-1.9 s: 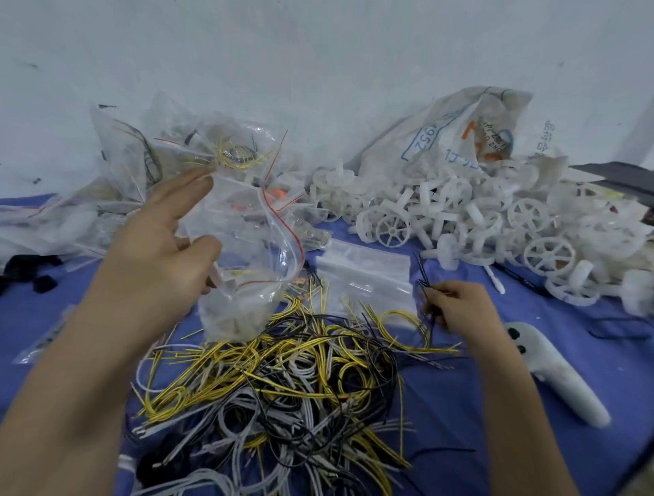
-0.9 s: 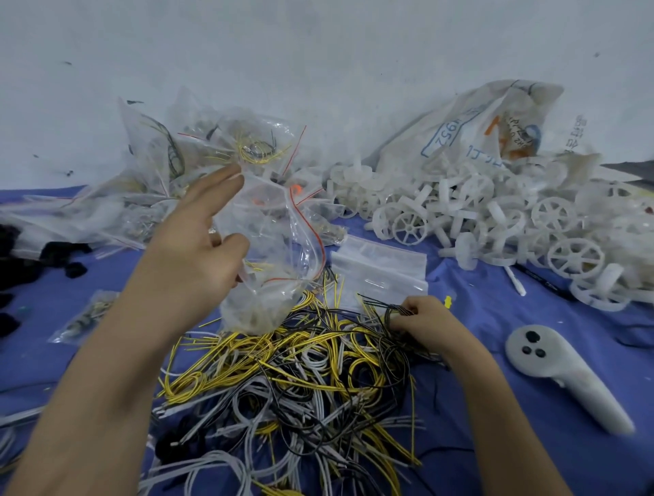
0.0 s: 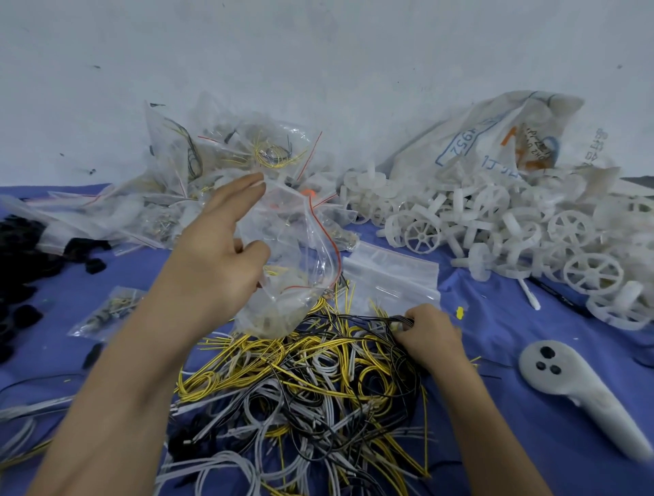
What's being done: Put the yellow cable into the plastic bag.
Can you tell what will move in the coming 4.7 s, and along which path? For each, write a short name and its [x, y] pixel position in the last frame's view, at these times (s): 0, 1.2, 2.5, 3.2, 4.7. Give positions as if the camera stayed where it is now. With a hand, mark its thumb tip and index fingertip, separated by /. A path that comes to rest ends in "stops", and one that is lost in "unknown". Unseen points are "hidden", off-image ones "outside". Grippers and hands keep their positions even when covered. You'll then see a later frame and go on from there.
clear zip bag with red seal: [286, 261] [287, 260] [284, 261] [300, 283] [302, 278]
yellow and black cable bundle: [399, 329] [424, 308] [393, 291] [323, 219] [302, 282]
left hand: [254, 240]/[267, 179] [254, 239]/[270, 179] [252, 238]/[269, 176] [273, 252]/[308, 178] [264, 248]/[313, 210]
right hand: [398, 326]/[410, 336] [438, 290]/[433, 302] [396, 274]/[394, 267] [321, 214]/[309, 208] [313, 232]/[282, 223]

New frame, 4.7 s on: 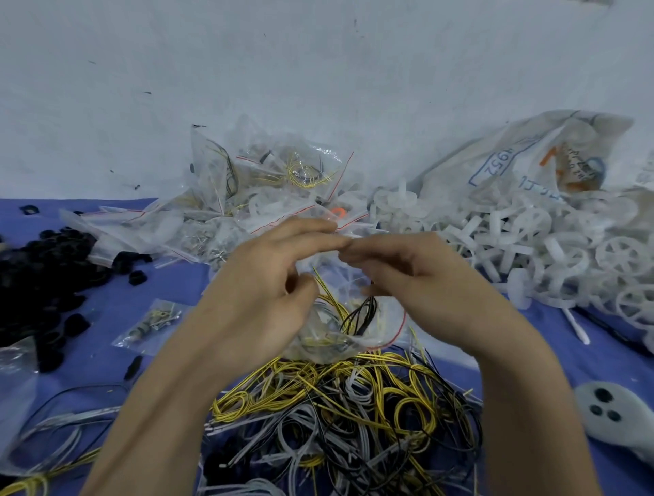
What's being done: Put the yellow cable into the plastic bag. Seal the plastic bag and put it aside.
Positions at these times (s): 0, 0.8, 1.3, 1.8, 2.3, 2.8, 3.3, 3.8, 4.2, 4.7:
clear zip bag with red seal: [345, 307] [362, 297] [380, 297] [364, 304] [365, 309] [362, 314] [361, 319] [357, 320] [354, 322] [347, 323]
yellow and black cable bundle: [345, 312] [375, 298] [388, 302] [369, 317] [371, 318] [372, 323] [368, 325] [362, 326] [358, 327] [349, 329]
left hand: [308, 275]/[360, 240] [318, 307]/[310, 283] [376, 334]/[374, 319] [337, 247]/[339, 249] [357, 262]/[355, 254] [346, 274]/[337, 283] [358, 276]/[353, 281] [353, 279]/[344, 285] [348, 283]/[340, 290] [341, 286]/[333, 291]
right hand: [356, 261]/[325, 250] [438, 243]/[425, 236] [440, 245]/[427, 238] [352, 238]/[350, 210] [344, 261]/[353, 263] [346, 276]/[354, 272] [352, 281]/[360, 276] [349, 277]/[356, 277] [345, 280]/[354, 278] [338, 284]/[336, 273]

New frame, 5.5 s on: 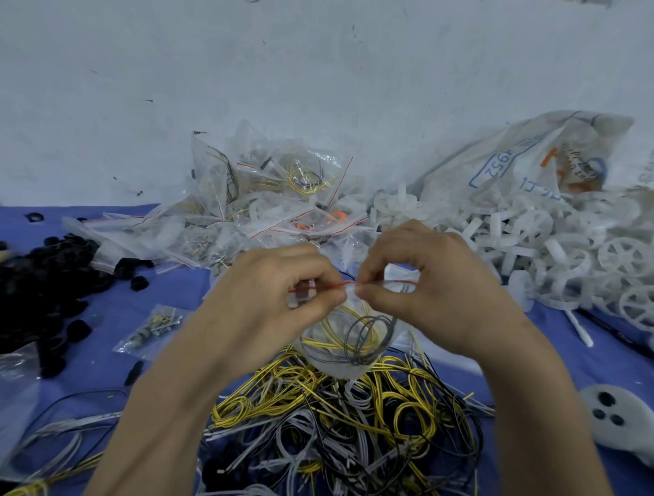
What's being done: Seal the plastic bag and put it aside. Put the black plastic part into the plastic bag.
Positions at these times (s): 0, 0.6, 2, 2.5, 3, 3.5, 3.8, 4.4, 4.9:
clear zip bag with red seal: [347, 331] [341, 319] [346, 321] [322, 227] [300, 140] [168, 250] stops
yellow and black cable bundle: [353, 337] [346, 332] [346, 339] [330, 253] [315, 178] [167, 263] stops
clear zip bag with red seal: [16, 394] [16, 394] [16, 394] [16, 394] [16, 394] [16, 394] outside outside outside
left hand: [347, 293]/[341, 301] [319, 286]/[308, 292] [339, 293]/[333, 303] [284, 241]/[304, 229] [232, 231]/[254, 237] [286, 331]/[293, 314] [83, 407]/[73, 378] unknown
right hand: [351, 290]/[356, 290] [386, 280]/[398, 282] [347, 289]/[330, 284] unknown

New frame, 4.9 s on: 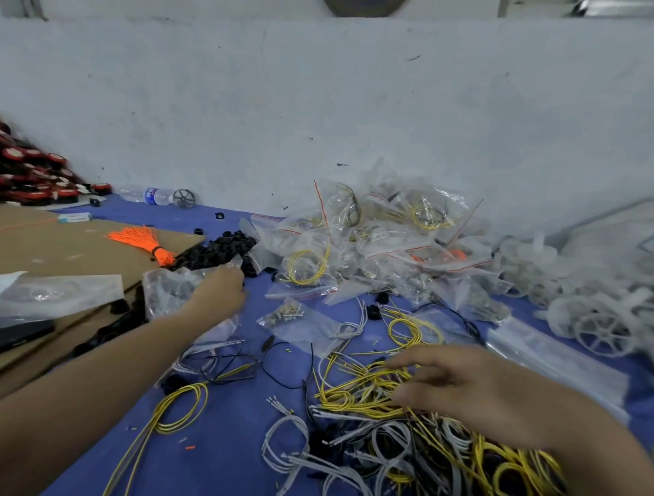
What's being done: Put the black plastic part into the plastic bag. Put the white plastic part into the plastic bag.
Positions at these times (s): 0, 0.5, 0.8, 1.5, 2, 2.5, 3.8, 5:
clear zip bag with red seal: [186, 302] [471, 336] [468, 287] [448, 267] [484, 279] [477, 259] [483, 289] [337, 269]
small black plastic part: [245, 268] [465, 290] [548, 311] [564, 315] [508, 316] [495, 304] [519, 324] hidden
left hand: [242, 286]/[236, 287] [440, 270]/[463, 284] [408, 267]/[422, 258] [355, 239]/[346, 238] [464, 267]/[450, 284] [425, 258]/[447, 286] [437, 285]/[444, 305] [336, 284]/[336, 293]
right hand: [401, 391]/[372, 362] [446, 293]/[456, 282] [545, 310]/[538, 296] [542, 303]/[540, 308] [491, 308]/[473, 329] [481, 304]/[450, 308] [494, 314]/[483, 341] [427, 291]/[422, 294]

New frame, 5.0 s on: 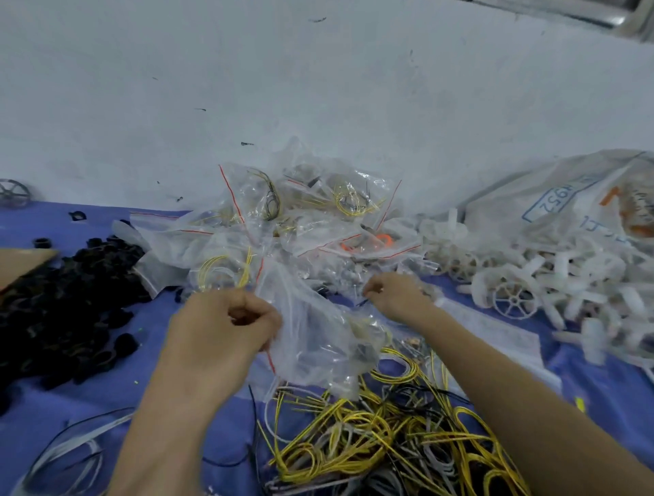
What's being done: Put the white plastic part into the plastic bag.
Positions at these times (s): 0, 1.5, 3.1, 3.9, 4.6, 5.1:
clear zip bag with red seal: [312, 332] [438, 337] [449, 339] [475, 363] [480, 317] [398, 312]
white plastic wheel: [514, 300] [514, 300] [531, 289] [522, 311] [431, 341] [379, 358]
left hand: [277, 313]/[281, 329] [425, 333]/[468, 319] [401, 322]/[445, 260] [419, 330]/[456, 255] [459, 344]/[511, 259] [377, 281]/[369, 197]
right hand: [369, 288]/[362, 291] [449, 342]/[429, 346] [539, 296]/[541, 306] [511, 292]/[517, 286] [467, 305]/[442, 264] [483, 395]/[482, 395]

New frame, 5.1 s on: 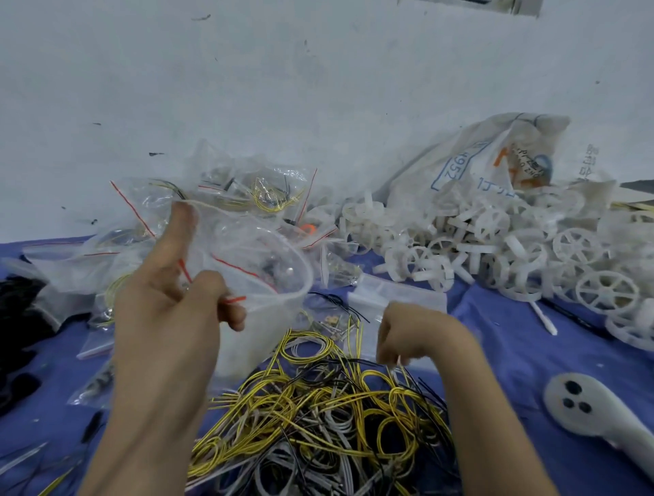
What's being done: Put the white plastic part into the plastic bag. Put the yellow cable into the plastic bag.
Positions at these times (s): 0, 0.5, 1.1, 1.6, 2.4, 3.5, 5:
clear zip bag with red seal: [248, 297] [199, 308] [235, 308] [258, 314] [256, 311] [257, 317] [308, 322]
white plastic wheel: [240, 343] [191, 353] [229, 354] [247, 358] [249, 356] [243, 359] [315, 356]
coiled yellow cable with white wire: [305, 348] [299, 346] [322, 319] [351, 284] [373, 228] [346, 341] [298, 331]
left hand: [220, 273]/[199, 194] [157, 270]/[121, 205] [191, 285]/[164, 221] [212, 293]/[251, 263] [206, 278]/[204, 229] [210, 284]/[216, 229] [275, 313]/[317, 308]
right hand: [381, 355]/[383, 355] [311, 338]/[312, 344] [340, 304]/[330, 295] [379, 268]/[364, 268] [392, 232]/[382, 221] [358, 320]/[362, 325] [318, 287]/[293, 272]

